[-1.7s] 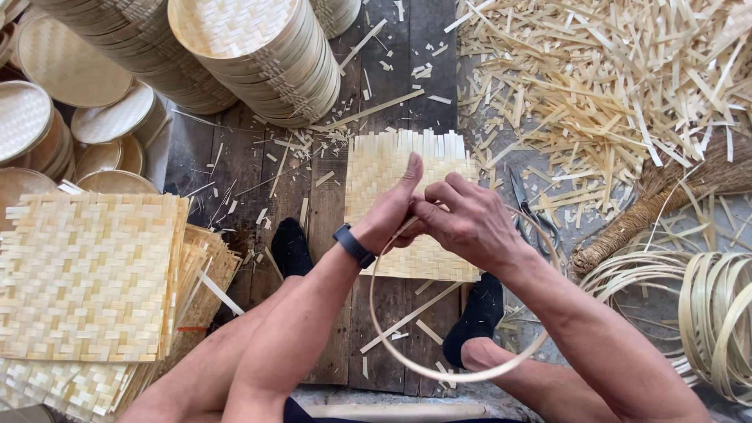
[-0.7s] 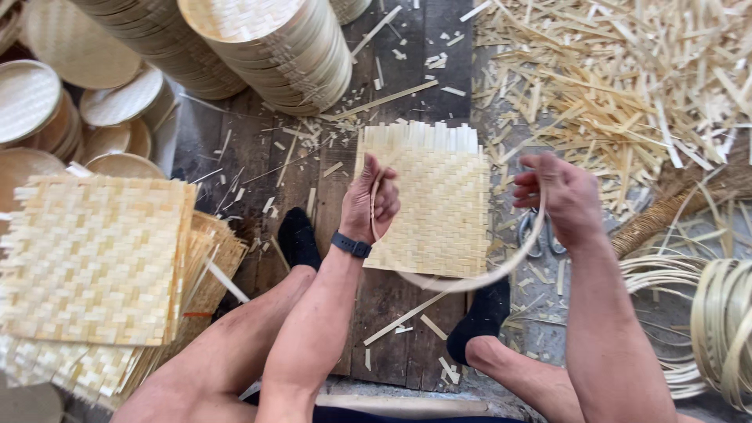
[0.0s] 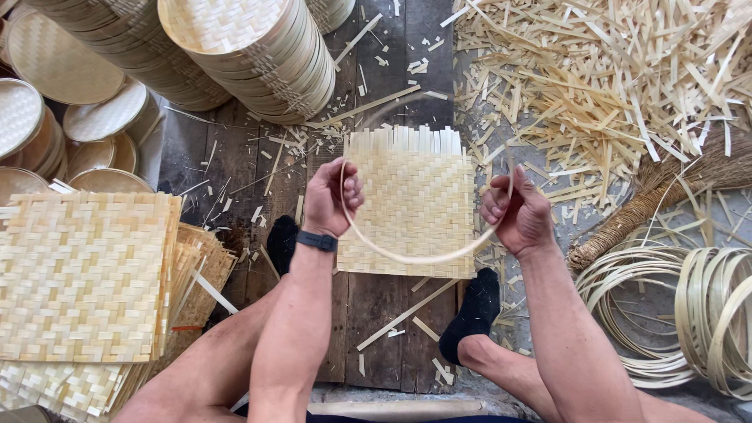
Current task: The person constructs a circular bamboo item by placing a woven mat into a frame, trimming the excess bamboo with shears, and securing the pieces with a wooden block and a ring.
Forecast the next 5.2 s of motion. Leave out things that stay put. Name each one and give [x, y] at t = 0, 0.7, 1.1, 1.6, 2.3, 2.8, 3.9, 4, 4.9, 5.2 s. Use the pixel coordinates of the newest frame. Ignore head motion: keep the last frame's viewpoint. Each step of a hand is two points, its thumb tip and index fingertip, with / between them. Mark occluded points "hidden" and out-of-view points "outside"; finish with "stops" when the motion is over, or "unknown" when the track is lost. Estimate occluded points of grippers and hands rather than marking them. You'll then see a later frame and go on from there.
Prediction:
thin bamboo hoop: [427, 176] [426, 231] [438, 237] [420, 189] [407, 216] [408, 216] [405, 220] stops
left hand: [338, 157]/[351, 172] [369, 164]/[366, 185] [385, 171]/[377, 194] [337, 184]/[352, 196] [352, 212]/[346, 203] [353, 218]/[347, 211] [353, 221]/[347, 218] [354, 223]/[346, 217] [408, 165]/[404, 171] [409, 166]/[401, 174]
right hand: [524, 165]/[497, 185] [497, 176]/[509, 209] [504, 173]/[508, 205] [503, 176]/[484, 181] [464, 216]/[466, 208] [463, 217]/[468, 209] [458, 222]/[463, 216] [445, 220]/[459, 203] [420, 173]/[423, 167] [430, 161]/[430, 167]

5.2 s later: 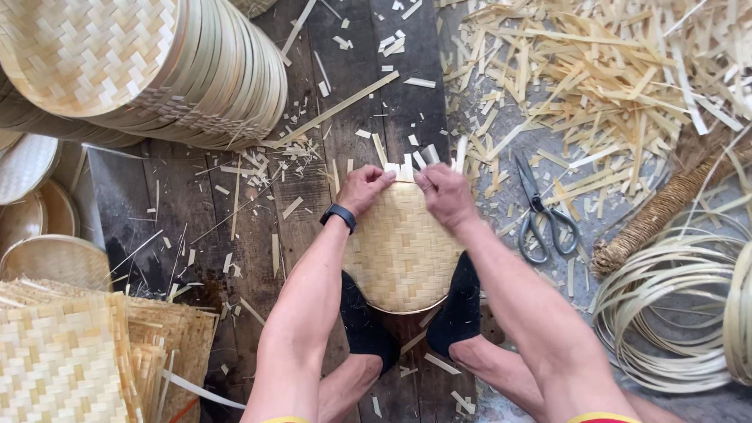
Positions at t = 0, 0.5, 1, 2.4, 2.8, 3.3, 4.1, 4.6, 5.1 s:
thin bamboo hoop: [404, 247] [406, 239] [387, 255] [414, 249] [418, 252] [415, 253] [413, 262] stops
woven bamboo mat with fringed edge: [404, 240] [407, 239] [389, 262] [416, 250] [419, 255] [418, 257] [415, 265] stops
round wooden mold with block base: hidden hidden [385, 242] [415, 244] [420, 247] [416, 250] [414, 260] stops
metal shears: [541, 213] [541, 213] [541, 213] [488, 239] [488, 232] stops
left hand: [395, 173]/[387, 179] [405, 192]/[389, 172] [385, 298]/[396, 291] [460, 252]/[403, 209] [463, 267]/[423, 212] [451, 283]/[434, 218] [441, 299]/[450, 236] [452, 258]/[389, 223] [450, 278]/[408, 221]
right hand: [420, 170]/[421, 173] [447, 166]/[438, 181] [567, 207]/[574, 207] [486, 255]/[509, 239] [495, 240]/[517, 234] [505, 226]/[517, 225] [504, 233]/[515, 225] [495, 236]/[510, 225] [504, 227]/[513, 225]

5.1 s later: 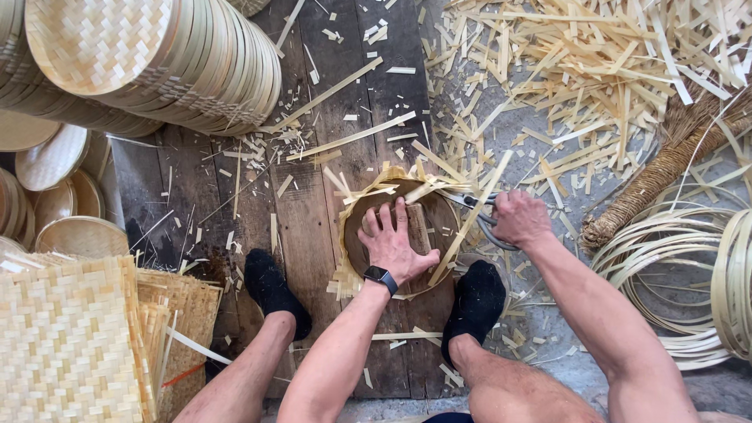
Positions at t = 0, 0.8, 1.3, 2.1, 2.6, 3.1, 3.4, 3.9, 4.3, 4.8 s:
metal shears: [482, 208] [482, 207] [487, 208] [489, 207] [485, 206] [469, 199] [464, 199] [501, 165] [548, 196] [548, 196]
left hand: [437, 254]/[397, 198] [423, 252]/[397, 194] [434, 241]/[392, 194] [435, 251]/[390, 192] [428, 265]/[393, 193] [412, 279]/[415, 201] [431, 272]/[405, 201] [419, 269]/[413, 206] [411, 178]/[404, 174] [420, 177]/[414, 179]
right hand: [496, 209]/[507, 207] [491, 201]/[501, 201] [485, 205]/[505, 203] [496, 204]/[505, 200] [500, 209]/[509, 202] [489, 203]/[493, 193] [493, 206]/[505, 203] [508, 193]/[518, 199] [482, 224]/[497, 210] [456, 224]/[460, 224]

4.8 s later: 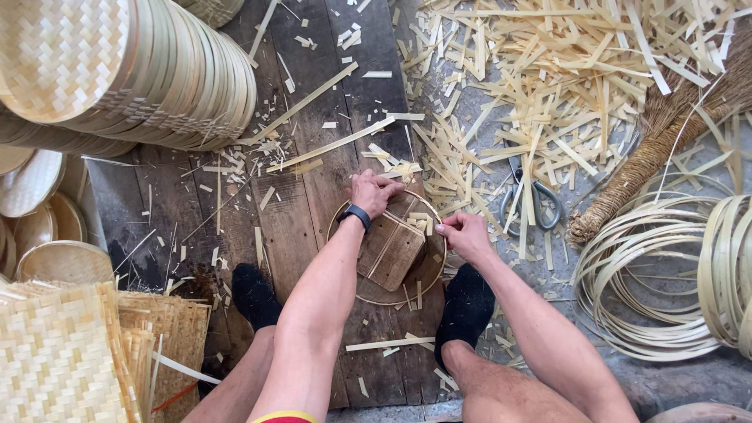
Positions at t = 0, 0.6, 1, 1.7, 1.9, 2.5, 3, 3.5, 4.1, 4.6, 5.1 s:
thin bamboo hoop: [387, 247] [383, 254] [386, 242] [393, 224] [401, 216] [301, 218] [367, 228] [363, 209] [39, 25] [51, 33] [67, 44]
woven bamboo mat with fringed edge: [387, 247] [383, 254] [386, 242] [393, 222] [401, 215] [300, 218] [367, 228] [363, 209] [38, 28] [49, 33] [67, 51]
round wooden mold with block base: [388, 249] [384, 253] [387, 240] [402, 232] [407, 230] [399, 230] hidden hidden [372, 215] stops
left hand: [400, 183]/[394, 184] [335, 232]/[329, 231] [350, 275]/[356, 276] [377, 268]/[359, 238] [364, 253]/[367, 226] [209, 202]/[235, 201] [307, 186]/[311, 190] [412, 261]/[415, 236] [103, 80]/[120, 69] [107, 92]/[119, 69] [166, 323]/[80, 293]
right hand: [438, 227]/[442, 227] [436, 247]/[436, 248] [436, 261]/[434, 265] [425, 227]/[407, 225] [429, 227]/[404, 225] [441, 240]/[421, 232] [445, 268]/[442, 263] [441, 268]/[443, 265] [443, 263]/[446, 262] [443, 262]/[445, 260] [444, 256]/[446, 253]

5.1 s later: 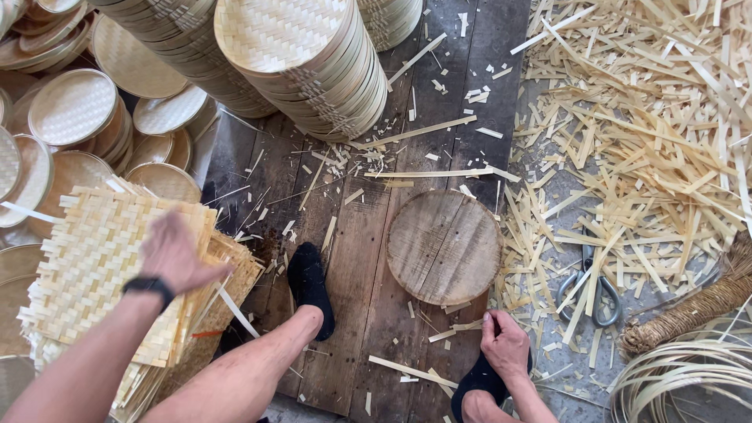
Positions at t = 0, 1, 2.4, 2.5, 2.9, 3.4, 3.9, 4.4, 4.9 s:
square woven bamboo mat: [115, 273] [116, 254] [457, 255] [456, 254] [457, 253] [456, 252] [457, 254] [457, 246] [465, 241]
left hand: [227, 270]/[176, 214] [201, 296]/[184, 270] [436, 365]/[445, 306] [438, 360]/[443, 295] [407, 233]/[393, 220] [394, 245]/[388, 241] [432, 315]/[421, 321] [432, 305]/[432, 303] [438, 292]/[437, 291]
right hand: [487, 315]/[489, 314] [487, 315]/[489, 313] [505, 283]/[505, 278] [504, 282]/[505, 278] [506, 273]/[507, 271] [506, 275]/[509, 274] [502, 276]/[506, 275] [593, 299]/[604, 293] outside

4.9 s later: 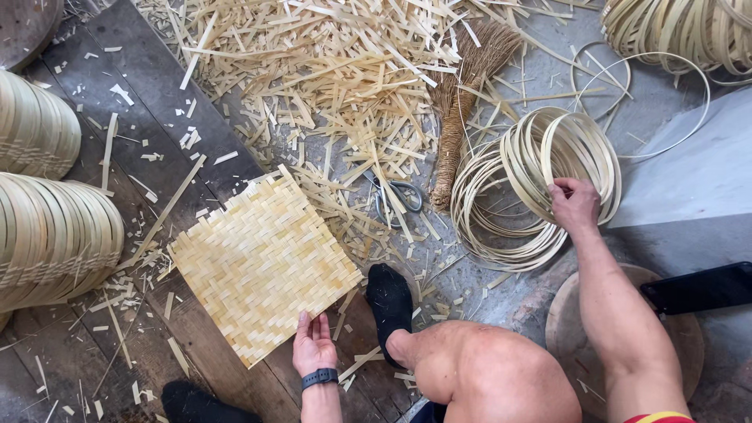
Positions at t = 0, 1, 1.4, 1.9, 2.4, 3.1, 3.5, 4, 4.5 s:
thin bamboo hoop: [582, 168] [561, 162] [358, 182] [291, 249] [284, 270] [297, 310] [340, 374] [245, 279] [270, 306]
bundle of bamboo hoops: [558, 166] [546, 161] [537, 168] stops
left hand: [301, 315]/[304, 313] [361, 327]/[361, 332] [264, 245]/[287, 221] [177, 301]/[196, 317] [171, 279]/[185, 305] [221, 321]/[238, 306] [208, 293]/[253, 336] [130, 349]/[170, 323] [152, 317]/[174, 336]
right hand: [552, 186]/[558, 182] [528, 197]/[529, 193] [466, 141]/[459, 163] [329, 154]/[358, 180] [311, 177]/[345, 198] [245, 305]/[231, 281] [254, 338]/[249, 334] [298, 196]/[299, 212] [313, 213]/[311, 237]

